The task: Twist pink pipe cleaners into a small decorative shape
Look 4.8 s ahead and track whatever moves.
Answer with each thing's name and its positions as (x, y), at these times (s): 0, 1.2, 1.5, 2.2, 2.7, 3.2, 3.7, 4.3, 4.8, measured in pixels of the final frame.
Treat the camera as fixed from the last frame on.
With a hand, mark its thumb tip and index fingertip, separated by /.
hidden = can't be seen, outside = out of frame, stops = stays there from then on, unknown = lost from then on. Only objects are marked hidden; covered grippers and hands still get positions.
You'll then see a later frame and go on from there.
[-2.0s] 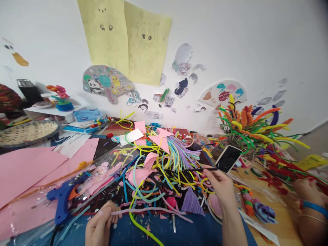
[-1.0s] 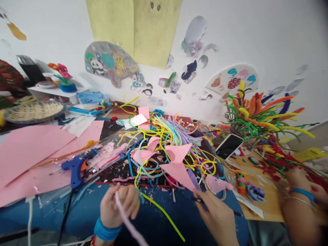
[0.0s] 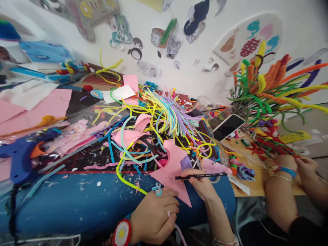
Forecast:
pale pink pipe cleaner: (179, 231) (180, 234) (179, 234) (180, 237) (184, 239) (171, 243) outside outside outside
black pencil: (201, 176) (218, 177) (219, 187) (222, 189) (198, 161) stops
left hand: (176, 216)/(182, 218) (176, 214)/(180, 217) (176, 213)/(180, 216) (176, 213)/(179, 217) (173, 220)/(184, 221) (178, 216)/(179, 228) (179, 239)/outside outside outside
right hand: (188, 180)/(185, 180) (182, 179)/(194, 189) (177, 182)/(185, 192) (179, 184)/(191, 195) (194, 165)/(198, 158) (174, 230)/(172, 214) (199, 244)/(187, 240) outside outside

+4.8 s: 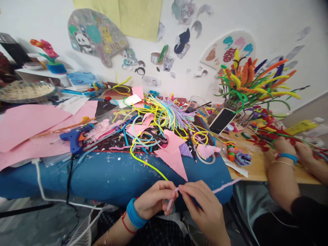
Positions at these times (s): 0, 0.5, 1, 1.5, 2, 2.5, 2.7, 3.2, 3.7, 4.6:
pale pink pipe cleaner: (214, 191) (178, 181) (173, 184) (163, 181) (161, 183) (160, 185) (163, 182) (160, 181) (155, 178) (157, 208)
left hand: (176, 193)/(177, 197) (172, 185)/(172, 191) (170, 183)/(169, 190) (155, 170)/(157, 176) (158, 171)/(159, 171) (158, 172)/(160, 182) (165, 187)/(170, 187) (165, 186)/(168, 188) (159, 179)/(157, 190) (156, 220)/(152, 222)
right hand: (184, 193)/(179, 191) (186, 187)/(182, 184) (182, 189)/(176, 186) (168, 195)/(161, 181) (165, 194)/(162, 187) (163, 196)/(161, 192) (168, 194)/(165, 192) (166, 192)/(164, 190) (165, 191)/(162, 188) (167, 205)/(164, 199)

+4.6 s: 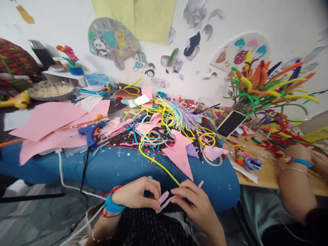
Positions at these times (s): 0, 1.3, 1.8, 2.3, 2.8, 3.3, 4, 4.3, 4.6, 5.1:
pale pink pipe cleaner: (164, 201) (160, 188) (160, 188) (159, 193) (158, 193) (161, 182) (157, 178) (159, 177) (163, 176) (161, 173)
left hand: (163, 211)/(159, 213) (158, 180)/(159, 180) (158, 180)/(161, 181) (156, 182)/(157, 184) (154, 181)/(155, 184) (164, 182)/(165, 183) (159, 171)/(162, 176) (160, 172)/(162, 177) (166, 178)/(169, 182) (164, 176)/(164, 183)
right hand: (174, 199)/(170, 193) (163, 188)/(161, 198) (163, 188)/(163, 200) (161, 192)/(161, 203) (161, 193)/(161, 204) (165, 187)/(163, 198) (161, 189)/(160, 188) (160, 185)/(161, 189) (165, 183)/(165, 188) (165, 188)/(159, 185)

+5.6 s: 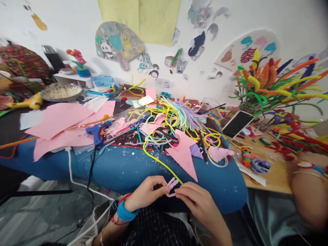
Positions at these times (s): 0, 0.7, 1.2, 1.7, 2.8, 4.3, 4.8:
pale pink pipe cleaner: (172, 186) (170, 193) (170, 187) (170, 184) (167, 183) (165, 185) (166, 192)
left hand: (171, 188)/(170, 196) (171, 198)/(167, 206) (170, 190)/(162, 197) (167, 185)/(170, 183) (170, 189)/(171, 179) (170, 185)/(166, 191) (170, 190)/(169, 199)
right hand: (179, 196)/(173, 195) (179, 193)/(175, 191) (177, 187)/(175, 189) (176, 183)/(176, 190) (173, 182)/(174, 192) (170, 194)/(168, 195) (173, 193)/(170, 193)

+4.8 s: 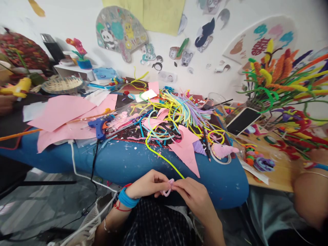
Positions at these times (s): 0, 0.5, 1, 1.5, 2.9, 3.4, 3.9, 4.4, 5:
pale pink pipe cleaner: (168, 187) (171, 178) (167, 180) (166, 184) (164, 187) (163, 186) (166, 176) (162, 172) (167, 188)
left hand: (173, 185)/(171, 194) (166, 176)/(169, 174) (166, 177)/(167, 175) (163, 177)/(168, 182) (163, 177)/(166, 177) (162, 173)/(165, 178) (160, 172)/(169, 166) (167, 171)/(167, 179) (170, 189)/(169, 195)
right hand: (176, 188)/(172, 188) (173, 180)/(173, 186) (170, 181)/(170, 183) (170, 182)/(170, 186) (168, 183)/(167, 189) (168, 182)/(167, 187) (170, 181)/(169, 181) (170, 186)/(165, 185) (174, 194)/(169, 189)

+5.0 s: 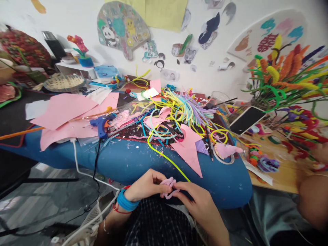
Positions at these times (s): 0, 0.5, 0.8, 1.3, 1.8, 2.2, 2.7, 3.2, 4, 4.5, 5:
pale pink pipe cleaner: (170, 187) (169, 191) (173, 184) (171, 187) (170, 185) (173, 174) (174, 177) (185, 180) (203, 169) stops
left hand: (173, 189)/(171, 194) (173, 197)/(173, 198) (173, 188)/(177, 185) (171, 186)/(174, 183) (171, 178)/(170, 180) (176, 185)/(177, 173) (175, 178)/(176, 186) (184, 179)/(183, 182) (195, 164)/(195, 168) (201, 165)/(201, 171) (198, 166)/(198, 172)
right hand: (176, 193)/(171, 188) (175, 192)/(171, 191) (179, 189)/(179, 192) (177, 186)/(178, 188) (176, 184)/(177, 186) (179, 174)/(178, 177) (174, 178)/(173, 174) (181, 180)/(181, 178) (203, 167)/(203, 170) (200, 167)/(200, 171) (201, 168)/(201, 172)

